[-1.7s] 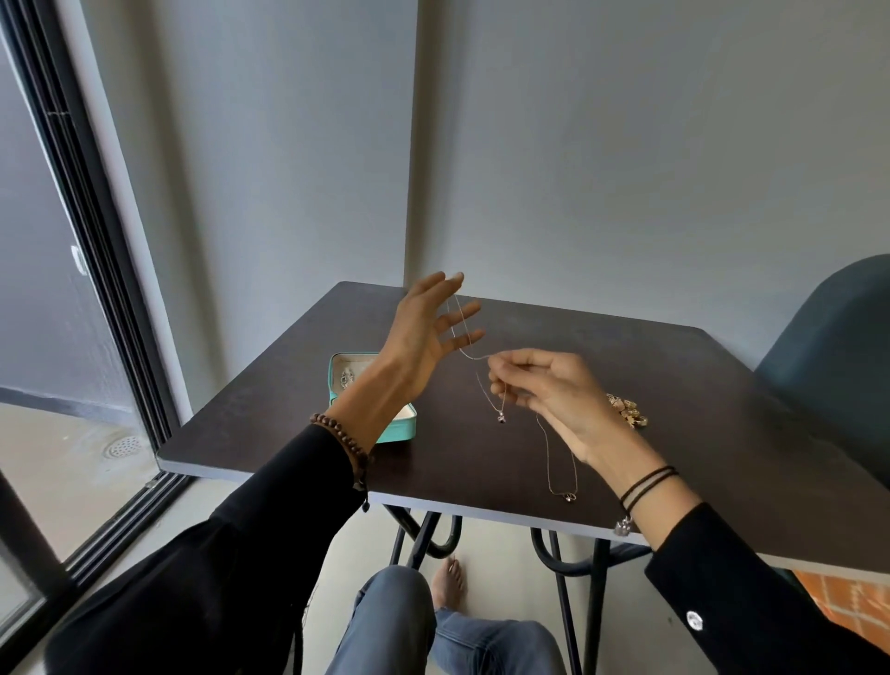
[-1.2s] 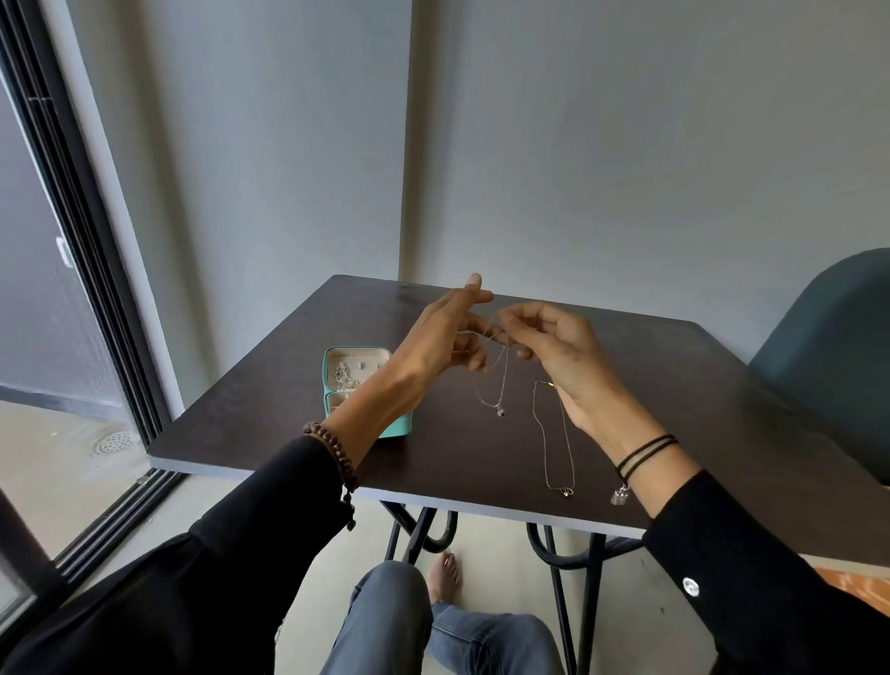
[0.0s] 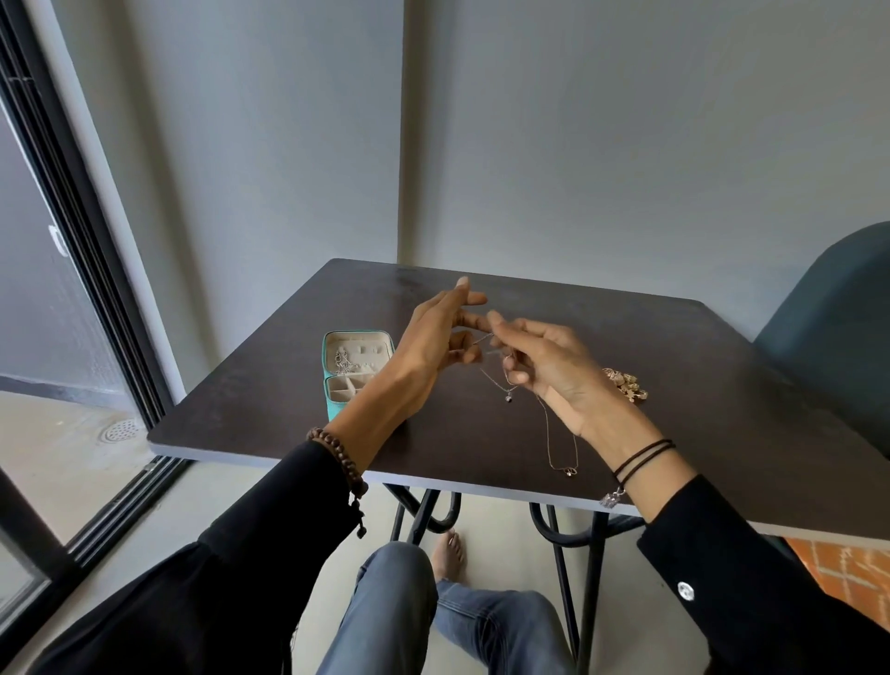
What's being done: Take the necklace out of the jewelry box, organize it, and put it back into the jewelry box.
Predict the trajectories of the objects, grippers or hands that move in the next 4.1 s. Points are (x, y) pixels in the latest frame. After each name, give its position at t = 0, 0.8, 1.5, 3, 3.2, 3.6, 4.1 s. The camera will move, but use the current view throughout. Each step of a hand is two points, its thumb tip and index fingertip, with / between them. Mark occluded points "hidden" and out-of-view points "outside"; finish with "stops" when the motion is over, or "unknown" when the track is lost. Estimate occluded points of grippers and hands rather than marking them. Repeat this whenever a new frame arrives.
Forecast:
silver pendant necklace: (499, 376) (490, 367) (503, 386) (396, 314) (370, 307) (366, 333) (366, 339)
left hand: (466, 280)/(486, 301) (476, 298)/(497, 327) (496, 316)/(492, 358) (338, 312)/(344, 323) (334, 335)/(323, 342) (340, 341)/(324, 339) (337, 333)/(338, 327)
right hand: (489, 320)/(492, 347) (503, 321)/(502, 346) (500, 338)/(495, 367) (398, 277)/(390, 288) (381, 276)/(373, 285) (370, 300)/(366, 311) (379, 300)/(368, 318)

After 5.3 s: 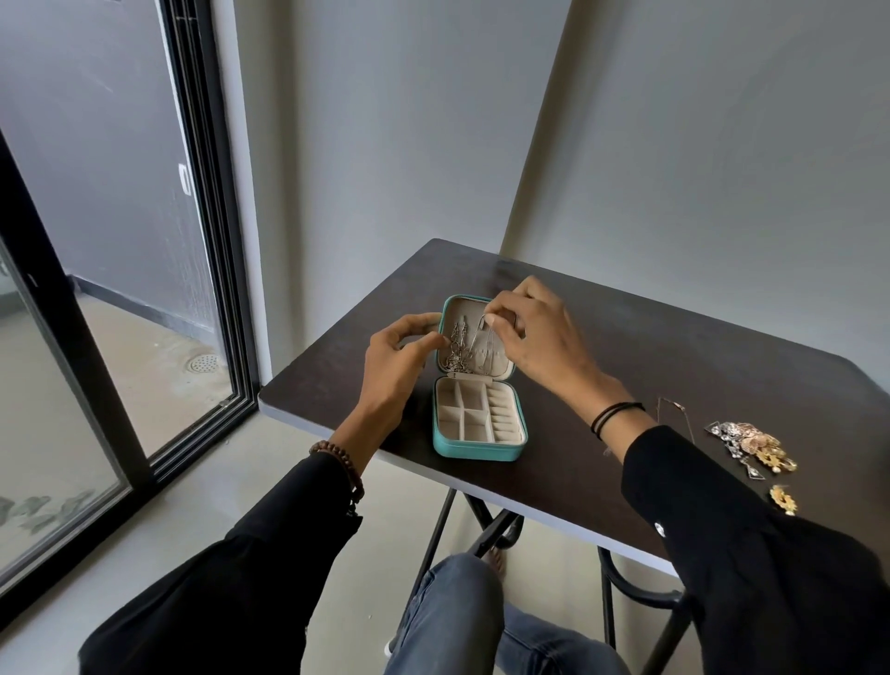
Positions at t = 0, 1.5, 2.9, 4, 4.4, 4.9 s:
left hand: (441, 341)/(444, 321) (440, 342)/(446, 318) (441, 342)/(446, 317) (452, 353)/(438, 327) (506, 336)/(513, 323) (654, 414)/(656, 405)
right hand: (492, 313)/(490, 315) (500, 318)/(499, 314) (486, 345)/(475, 323) (499, 387)/(503, 387) (546, 379)/(549, 382) (674, 415)/(680, 400)

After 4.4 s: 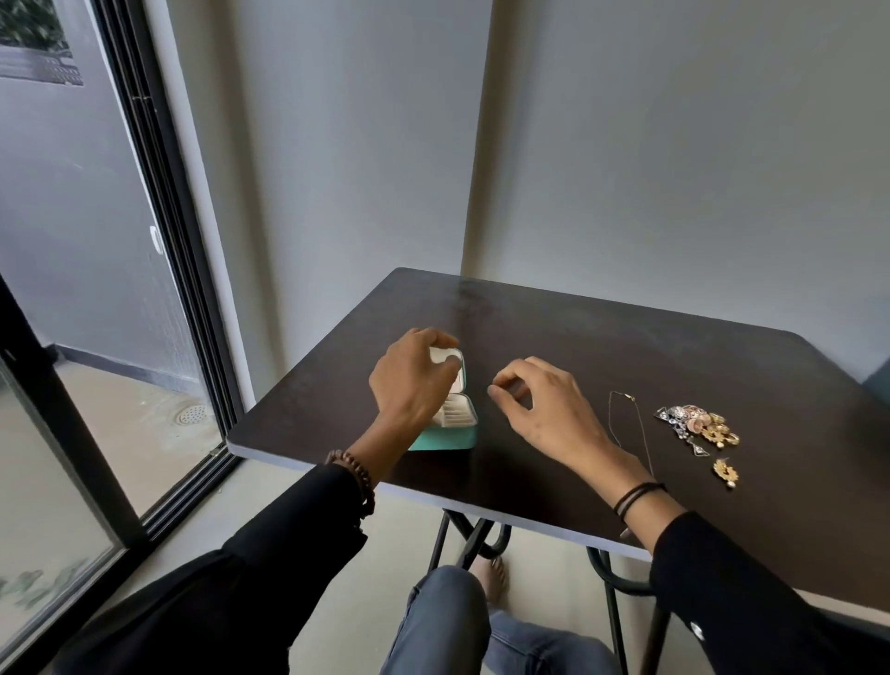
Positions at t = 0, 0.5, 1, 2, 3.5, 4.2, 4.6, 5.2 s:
gold pendant necklace: (630, 431) (630, 431) (637, 466) (635, 476) (621, 418) (616, 435) (633, 451) (637, 441)
left hand: (450, 352)/(456, 339) (598, 407)/(601, 398) (620, 395)/(609, 395) (584, 399)/(594, 394) (528, 266)/(553, 271) (596, 328)/(629, 373) (610, 332)/(639, 396) (582, 341)/(616, 389)
right hand: (491, 387)/(496, 389) (621, 406)/(626, 391) (635, 398)/(633, 395) (632, 399)/(625, 398) (630, 415)/(622, 417) (624, 339)/(618, 351) (634, 351)/(626, 368) (650, 378)/(654, 366)

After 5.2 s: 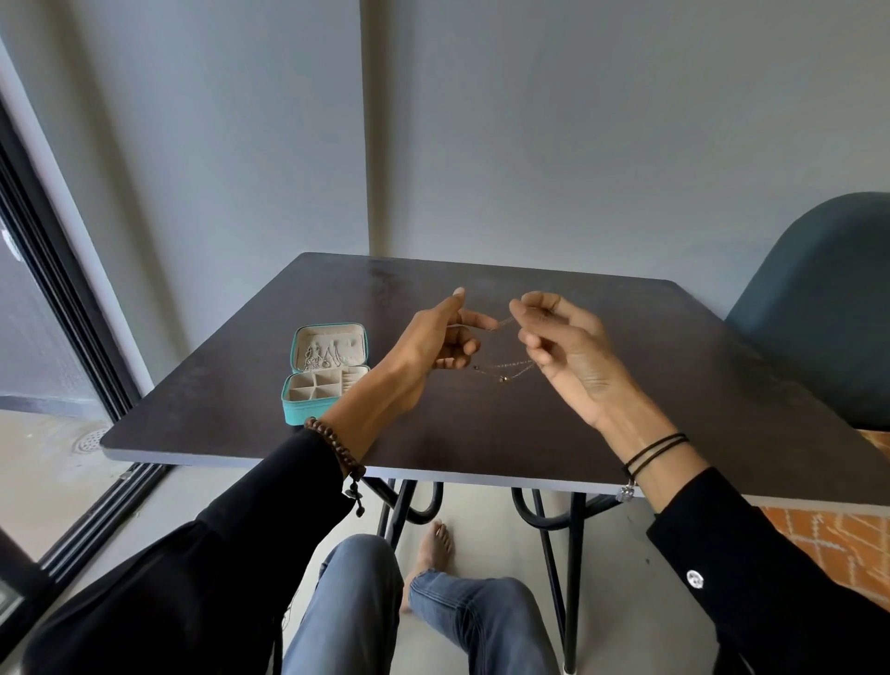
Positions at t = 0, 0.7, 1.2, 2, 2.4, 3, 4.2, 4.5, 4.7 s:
gold pendant necklace: (501, 365) (490, 349) (475, 367) (468, 376) (439, 321) (356, 327) (337, 336) (332, 338) (329, 338)
left hand: (461, 288)/(497, 330) (466, 303)/(487, 358) (462, 280)/(461, 344) (434, 289)/(453, 348) (426, 305)/(449, 360) (280, 337)/(286, 343) (296, 339)/(296, 323) stops
right hand: (516, 311)/(521, 302) (520, 293)/(528, 311) (489, 320)/(498, 376) (481, 328)/(476, 359) (457, 285)/(452, 304) (366, 250)/(362, 269) (343, 282)/(342, 302) stops

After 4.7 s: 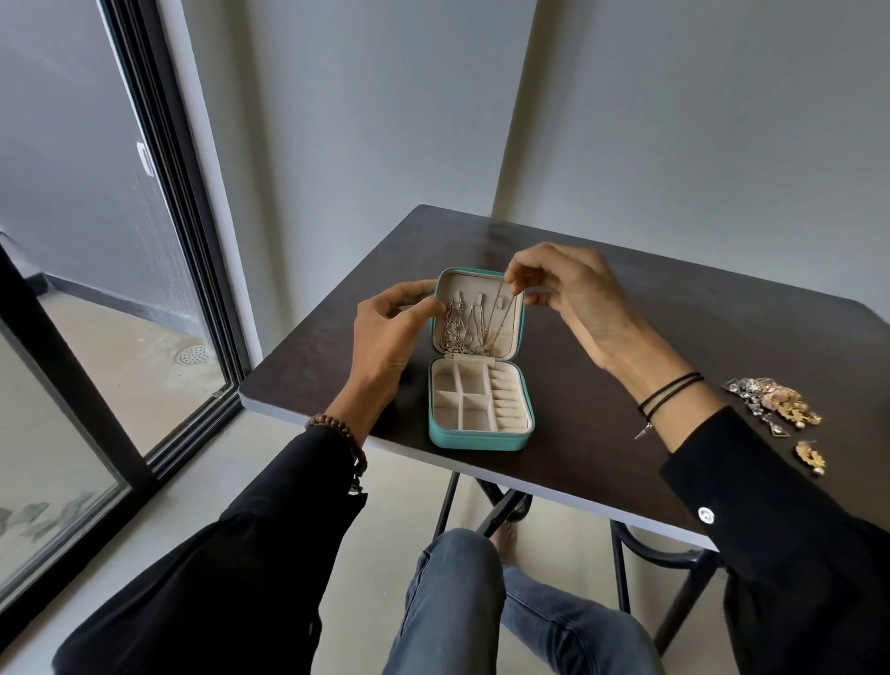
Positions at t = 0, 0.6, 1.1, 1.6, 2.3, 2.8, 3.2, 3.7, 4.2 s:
gold pendant necklace: (499, 319) (503, 326) (504, 323) (502, 322) (503, 325) (500, 326) (501, 337) stops
left hand: (436, 309)/(442, 289) (437, 305)/(442, 285) (437, 303)/(441, 282) (436, 305)/(441, 282) (436, 304)/(442, 279) (434, 305)/(440, 280) (442, 304)/(439, 293) (452, 302)/(444, 296) (589, 306)/(579, 301)
right hand: (519, 259)/(512, 278) (510, 284)/(507, 299) (512, 286)/(510, 285) (514, 284)/(519, 288) (503, 322)/(522, 308) (502, 329)/(518, 311) (514, 336)/(516, 330) (514, 355)/(523, 364) (583, 358)/(592, 367)

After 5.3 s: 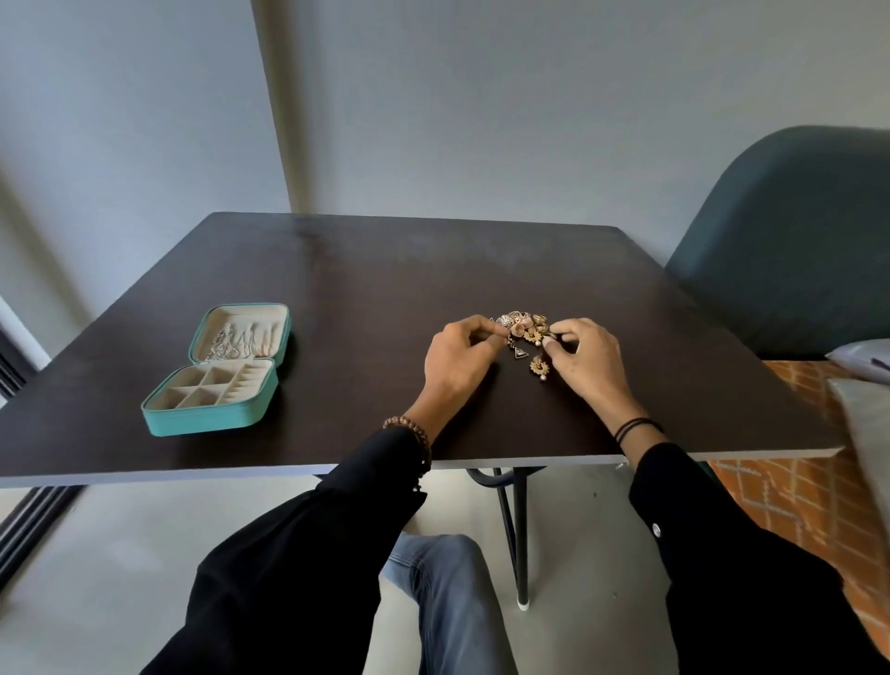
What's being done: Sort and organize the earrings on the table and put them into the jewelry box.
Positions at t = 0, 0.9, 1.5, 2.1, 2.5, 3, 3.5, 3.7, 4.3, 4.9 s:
teal jewelry box: (222, 369) (222, 369) (222, 369) (222, 369) (222, 369) (220, 375) (227, 373) (233, 367) (280, 334) (277, 332)
small gold ring: hidden (526, 326) (405, 334) (271, 337) (251, 364) (245, 386) (251, 384) (259, 380) (259, 380) hidden
left hand: (501, 337)/(508, 335) (513, 338)/(511, 309) (403, 342)/(397, 324) (274, 353)/(261, 329) (219, 398)/(202, 367) (217, 407)/(200, 375) (228, 401)/(211, 374) (238, 391)/(218, 367) (278, 354)/(273, 337) (386, 315)/(391, 305)
right hand: (548, 341)/(551, 333) (548, 326)/(538, 329) (420, 349)/(412, 326) (278, 349)/(280, 338) (256, 368)/(256, 359) (250, 386)/(245, 378) (259, 385)/(247, 374) (271, 379)/(266, 365) (327, 349)/(324, 336) (425, 322)/(424, 312)

